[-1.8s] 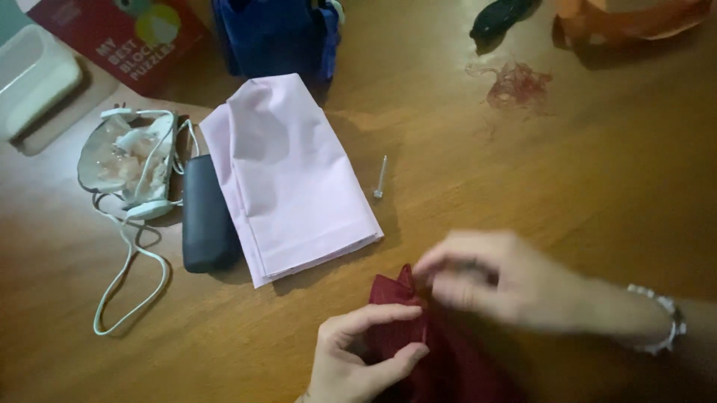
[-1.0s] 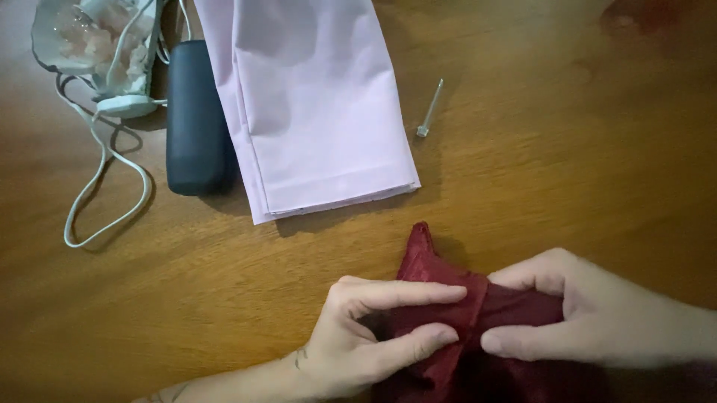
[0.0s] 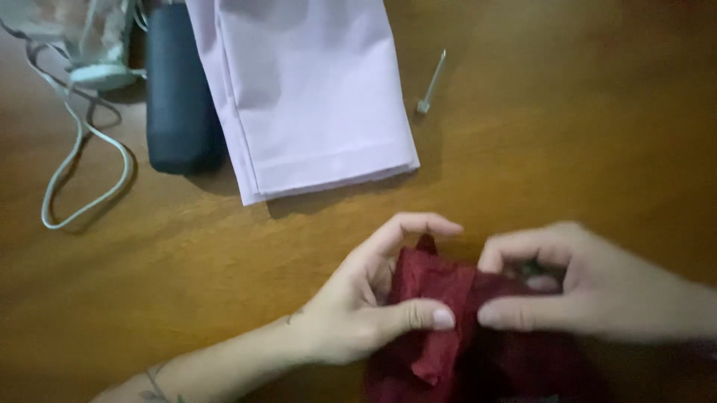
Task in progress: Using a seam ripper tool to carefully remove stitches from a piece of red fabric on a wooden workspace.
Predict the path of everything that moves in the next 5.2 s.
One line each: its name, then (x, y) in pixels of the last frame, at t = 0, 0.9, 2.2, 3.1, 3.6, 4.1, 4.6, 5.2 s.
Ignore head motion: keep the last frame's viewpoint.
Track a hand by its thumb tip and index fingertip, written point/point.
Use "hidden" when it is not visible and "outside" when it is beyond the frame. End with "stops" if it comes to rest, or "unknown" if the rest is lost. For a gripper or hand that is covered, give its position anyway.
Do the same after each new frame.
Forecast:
dark red fabric: (465, 336) (467, 353) (448, 357) (454, 367) (444, 353) (440, 350) (452, 327) (466, 320)
green-handled seam ripper: (531, 268) (511, 265) hidden (484, 352) (502, 308) (516, 273) (527, 285) (571, 297)
left hand: (448, 318)/(455, 235) (447, 333)/(469, 307) (449, 349)/(476, 317) (451, 353)/(473, 328) (438, 328)/(460, 298) (442, 339)/(457, 290) (476, 362)/(420, 301) (421, 292)/(431, 287)
right hand: (481, 319)/(496, 318) (473, 278)/(465, 280) (505, 353)/(475, 336) (494, 311)/(491, 344) (554, 382)/(545, 395) (486, 366)/(476, 272) (481, 325)/(477, 324) (494, 316)/(491, 312)

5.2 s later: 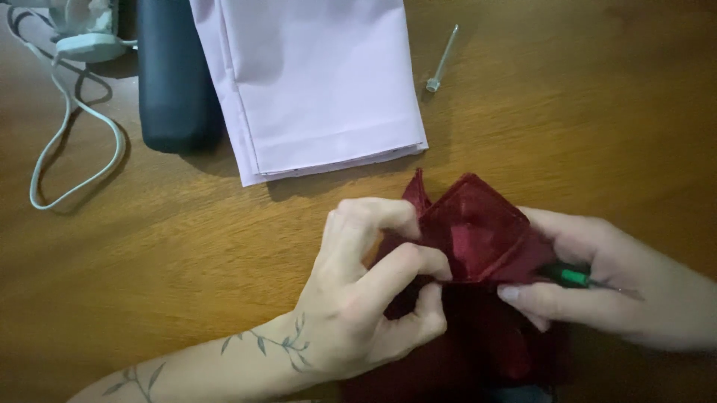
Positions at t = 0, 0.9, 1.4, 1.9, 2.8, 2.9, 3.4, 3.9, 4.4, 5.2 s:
dark red fabric: (476, 302) (469, 333) (456, 335) (470, 333) (464, 331) (458, 315) (459, 344) (453, 348) stops
green-handled seam ripper: (585, 280) (571, 267) hidden hidden hidden hidden (572, 260) (487, 282) (483, 289) (481, 294)
left hand: (431, 272)/(443, 268) (463, 316)/(468, 301) (467, 301)/(464, 303) (458, 308)/(464, 300) (433, 323)/(440, 328) (473, 347)/(432, 322) (463, 318)/(433, 311) (464, 319)/(439, 315) (465, 322)/(445, 317) (461, 322)/(444, 320)
right hand: (503, 298)/(499, 294) (498, 298)/(493, 311) (468, 362)/(505, 315) (564, 316)/(515, 282) (521, 344)/(483, 312) (511, 349)/(477, 313) (553, 318)/(518, 252) (533, 299)/(490, 267) (524, 303)/(488, 274) (524, 299)/(489, 284)

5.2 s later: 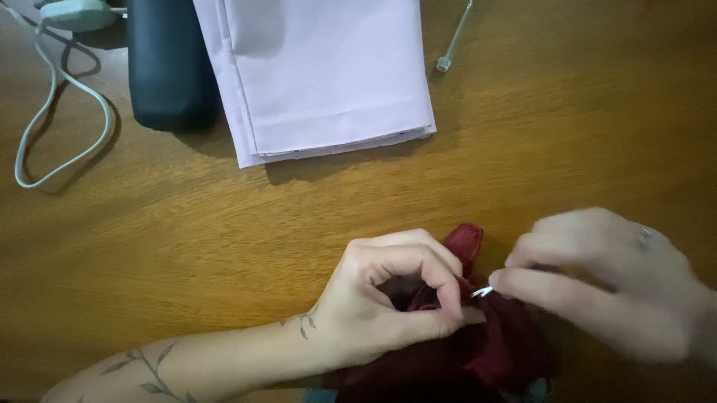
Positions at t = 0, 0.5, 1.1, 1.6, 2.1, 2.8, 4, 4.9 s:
dark red fabric: (465, 347) (465, 347) (461, 348) (454, 345) (462, 348) (453, 341) (452, 338) (448, 344)
green-handled seam ripper: (491, 290) (496, 286) (487, 293) (516, 335) (552, 370) (576, 391) (488, 285) (496, 294)
left hand: (470, 319)/(452, 316) (472, 319)/(452, 315) (475, 321)/(456, 316) (473, 320)/(440, 313) (478, 320)/(440, 309) (464, 291)/(440, 291) (468, 311)/(428, 280) (469, 317)/(442, 299)
right hand: (536, 296)/(499, 279) (535, 288)/(508, 272) (513, 270)/(492, 280) (521, 293)/(529, 322) (483, 370)/(519, 312) (508, 332)/(536, 323) (531, 288)/(491, 256) (543, 271)/(538, 298)

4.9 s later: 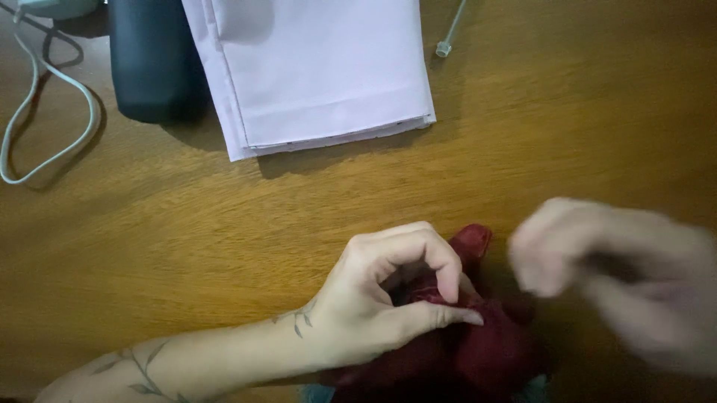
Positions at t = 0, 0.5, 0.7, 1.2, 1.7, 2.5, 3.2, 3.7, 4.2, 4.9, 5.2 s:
dark red fabric: (454, 347) (460, 351) (453, 349) (455, 344) (446, 353) (440, 357) (441, 356) (445, 356) (463, 369) (466, 381) (475, 376)
green-handled seam ripper: (503, 294) (508, 299) (582, 354) (592, 382) (530, 361) (491, 319) (481, 316) hidden hidden hidden hidden
left hand: (476, 319)/(446, 300) (475, 326)/(436, 292) (473, 322)/(431, 286) (458, 280)/(425, 261) (470, 333)/(425, 297) (458, 333)/(410, 288) (461, 338)/(413, 289) (473, 337)/(413, 295) (484, 307)/(476, 284) (477, 333)/(468, 305) (481, 378)/(490, 225)
right hand: (554, 270)/(547, 298) (538, 277)/(508, 279) (500, 364)/(522, 311) (514, 339)/(541, 337) (489, 331)/(533, 325) (519, 339)/(492, 298) (533, 331)/(489, 309) (548, 274)/(519, 277) (515, 312)/(516, 294) (560, 271)/(535, 272) outside/(658, 96)

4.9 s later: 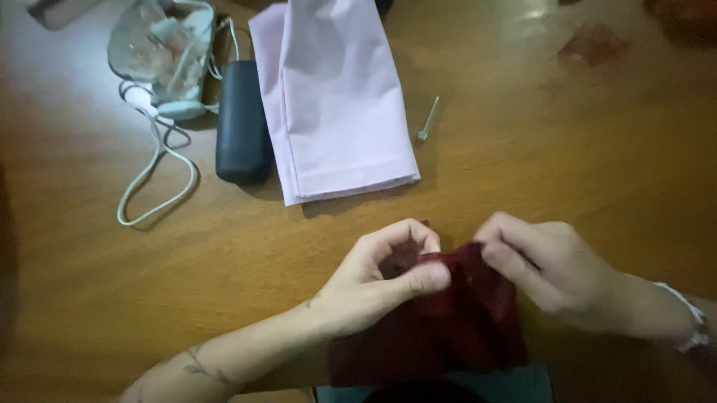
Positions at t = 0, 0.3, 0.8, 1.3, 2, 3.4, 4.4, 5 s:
dark red fabric: (443, 319) (443, 303) (422, 140) (410, 161) (414, 144) (426, 124) stops
green-handled seam ripper: hidden hidden hidden hidden hidden hidden (454, 196) (462, 179)
left hand: (440, 274)/(437, 267) (445, 302)/(450, 230) (397, 131)/(362, 78) (412, 232)/(417, 225) (437, 191)/(442, 185) (440, 190)/(420, 201) (434, 186)/(419, 194) (433, 185)/(426, 193)
right hand: (489, 253)/(483, 263) (484, 118)/(490, 160) (527, 79)/(549, 23) (455, 240)/(452, 232) (464, 181)/(454, 169) (447, 179)/(449, 176) (482, 196)/(461, 179) (459, 208)/(448, 181)

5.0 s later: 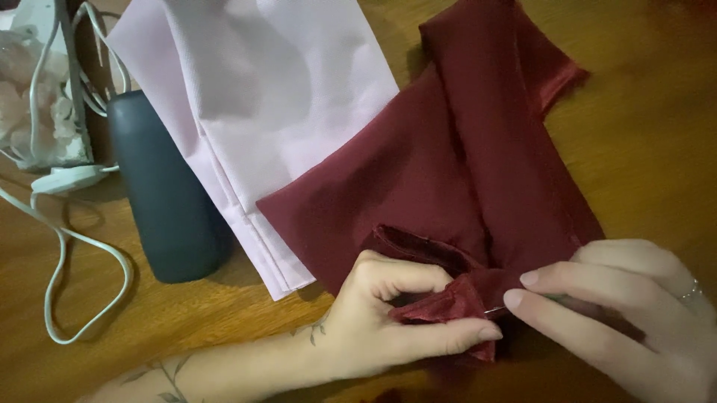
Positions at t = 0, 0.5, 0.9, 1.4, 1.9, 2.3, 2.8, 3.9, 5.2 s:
dark red fabric: (459, 190) (459, 193) (459, 195) (457, 197) (459, 200) (459, 202) (473, 211) (477, 205) (474, 210)
green-handled seam ripper: (538, 299) (537, 302) (537, 305) (535, 289) (498, 312) (500, 314) hidden (510, 320) (512, 327)
left hand: (497, 337)/(482, 339) (496, 336)/(483, 342) (497, 340)/(485, 343) (498, 341)/(478, 348) (500, 347)/(483, 348) (505, 349)/(491, 349) (493, 346)/(475, 349) (502, 348)/(490, 346) (503, 355)/(484, 356)
right hand: (548, 378)/(509, 291) (543, 365)/(503, 291) (543, 330)/(503, 291) (541, 285)/(498, 294) (524, 293)/(500, 310) (512, 289)/(506, 318) (521, 295)/(548, 326) (566, 325)/(518, 299) (521, 302)/(523, 334)

